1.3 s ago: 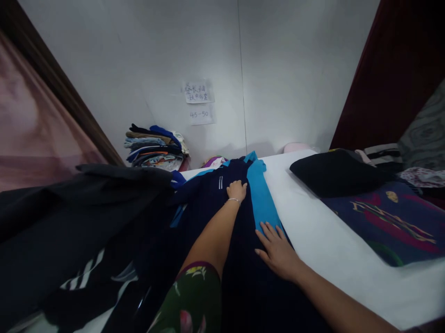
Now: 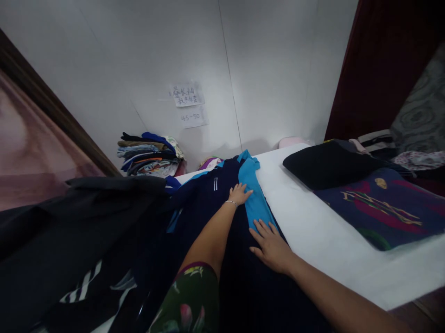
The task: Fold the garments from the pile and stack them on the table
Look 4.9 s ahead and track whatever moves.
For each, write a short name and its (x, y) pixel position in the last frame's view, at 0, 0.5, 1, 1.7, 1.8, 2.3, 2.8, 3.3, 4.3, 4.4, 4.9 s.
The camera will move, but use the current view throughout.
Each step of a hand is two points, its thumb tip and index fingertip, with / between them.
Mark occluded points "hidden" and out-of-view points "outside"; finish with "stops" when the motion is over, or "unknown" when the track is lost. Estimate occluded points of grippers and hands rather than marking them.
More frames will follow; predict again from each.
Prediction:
navy and light blue hooded jacket: (224, 233) (226, 239) (226, 238) (226, 245) (229, 238) (231, 240) (231, 236) (231, 236) (228, 236) stops
left hand: (252, 191)/(247, 185) (293, 280)/(279, 273) (284, 293)/(284, 293) (265, 261)/(257, 254) (253, 248)/(248, 240) (238, 246)/(242, 239) (238, 251)/(246, 240) (242, 252)/(246, 247) (246, 248)/(246, 247) (243, 244)/(243, 244) (149, 258)/(137, 254)
right hand: (251, 248)/(249, 229) (273, 215)/(266, 209) (275, 220)/(271, 211) unknown

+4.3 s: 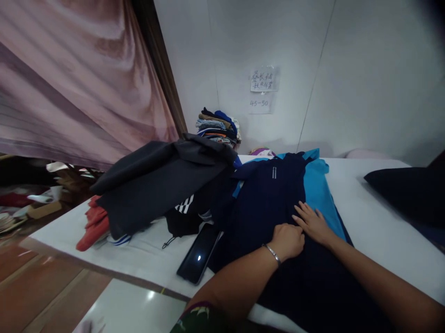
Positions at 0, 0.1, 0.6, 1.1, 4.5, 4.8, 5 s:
navy and light blue hooded jacket: (282, 219) (281, 219) (282, 219) (283, 220) (315, 226) (308, 223) (308, 224)
left hand: (305, 237)/(301, 236) (305, 232)/(301, 233) (222, 205)/(214, 198) (216, 186)/(216, 183) (277, 193)/(285, 201) (270, 190)/(282, 197) (277, 194)/(280, 198)
right hand: (295, 218)/(293, 208) (295, 218)/(293, 207) (292, 217)/(292, 206) (291, 216)/(290, 206) (341, 175)/(327, 151) (287, 257)/(273, 227) (279, 277)/(267, 242)

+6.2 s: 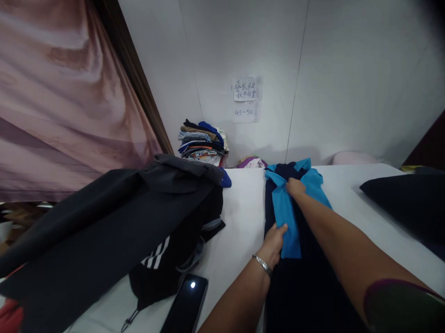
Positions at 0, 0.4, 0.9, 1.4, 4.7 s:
navy and light blue hooded jacket: (306, 248) (308, 251) (313, 253) (321, 262) (382, 257)
left hand: (287, 225)/(289, 220) (291, 235)/(291, 231) (288, 263)/(287, 253) (287, 293)/(280, 271) (231, 246)/(244, 238)
right hand: (283, 186)/(286, 185) (279, 182)/(280, 177) (274, 192)/(275, 186) (297, 234)/(292, 219) unknown

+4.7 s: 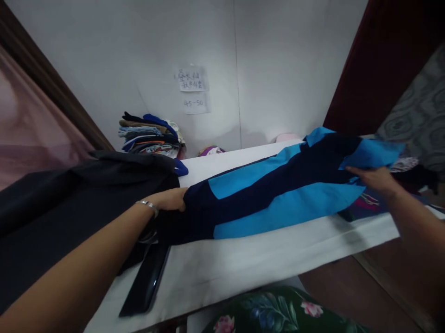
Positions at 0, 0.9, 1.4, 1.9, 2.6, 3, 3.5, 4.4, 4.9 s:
navy and light blue hooded jacket: (273, 190) (266, 198) (262, 197) (264, 200) (262, 203) stops
left hand: (181, 212)/(194, 205) (182, 207)/(190, 195) (226, 216)/(225, 207) (214, 212)/(217, 205) (230, 222)/(226, 212) (217, 215)/(220, 212) (213, 219)/(218, 211) (194, 222)/(196, 207) (180, 218)/(188, 207)

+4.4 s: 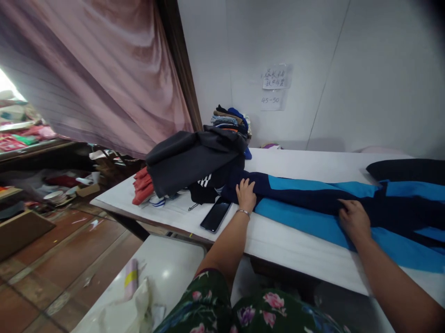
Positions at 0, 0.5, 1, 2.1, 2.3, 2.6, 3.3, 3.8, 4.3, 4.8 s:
left hand: (252, 193)/(256, 182) (243, 184)/(249, 179) (248, 173)/(247, 171) (246, 171)/(247, 167) (247, 168)/(247, 168) (245, 167)/(247, 164) (236, 195)/(235, 195) (257, 189)/(260, 182) stops
right hand: (342, 208)/(335, 201) (350, 211)/(345, 207) (347, 213)/(341, 207) (338, 207)/(336, 206) (337, 208)/(334, 206) (334, 211)/(331, 210) (338, 210)/(335, 209) (333, 210)/(331, 203) stops

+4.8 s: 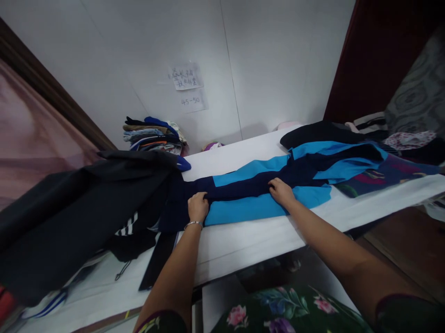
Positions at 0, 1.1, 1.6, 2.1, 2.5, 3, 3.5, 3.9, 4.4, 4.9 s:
left hand: (204, 199)/(208, 193) (196, 196)/(201, 194) (191, 200)/(195, 196) (194, 190)/(193, 187) (189, 193)/(189, 191) (187, 190)/(187, 189) (184, 186)/(184, 187) (184, 186)/(184, 188) (186, 186)/(186, 188) (193, 182)/(189, 182)
right hand: (271, 188)/(267, 185) (270, 186)/(265, 184) (274, 184)/(269, 181) (279, 166)/(285, 158) (279, 170)/(283, 164) (279, 167)/(282, 165) (272, 158)/(268, 155) (276, 159)/(277, 160) (278, 156)/(276, 155) (280, 172)/(275, 171)

